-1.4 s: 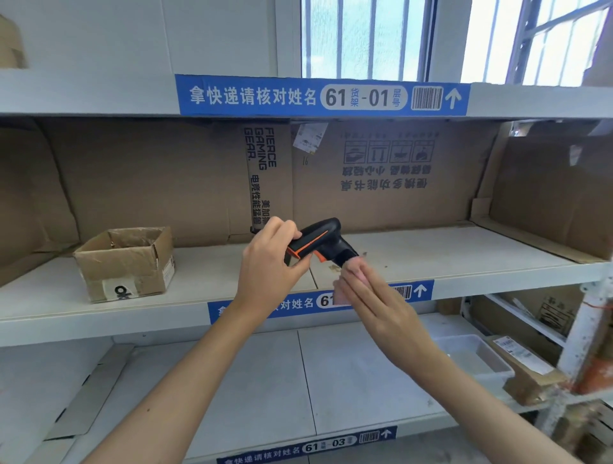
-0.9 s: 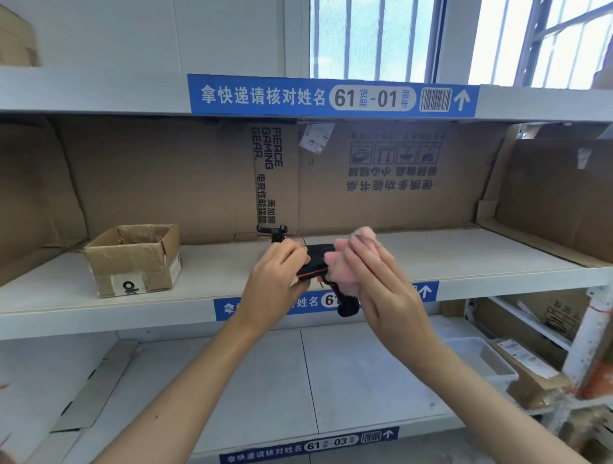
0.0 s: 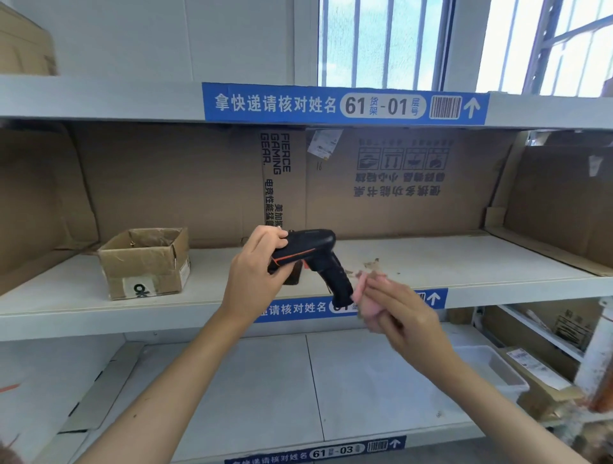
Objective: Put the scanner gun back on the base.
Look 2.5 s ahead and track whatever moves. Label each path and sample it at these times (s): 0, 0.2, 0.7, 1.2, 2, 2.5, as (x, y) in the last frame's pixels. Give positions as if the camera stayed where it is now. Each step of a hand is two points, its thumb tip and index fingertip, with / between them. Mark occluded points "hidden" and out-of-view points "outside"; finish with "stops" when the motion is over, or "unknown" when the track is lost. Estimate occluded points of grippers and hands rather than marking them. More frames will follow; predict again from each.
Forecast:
black and orange scanner gun: (314, 251) (310, 249) (308, 251) (297, 246) (282, 226) (284, 228)
pink rag: (366, 295) (369, 253) (363, 271) (381, 274) stops
left hand: (292, 261)/(283, 247) (290, 261)/(281, 239) (287, 258)/(291, 231) (279, 249)/(285, 223) (278, 225)/(284, 204) (274, 222)/(285, 205)
right hand: (379, 307)/(365, 286) (383, 267)/(369, 249) (359, 271)/(362, 275) (289, 275)/(297, 247) (272, 266)/(276, 243) (269, 284)/(274, 249)

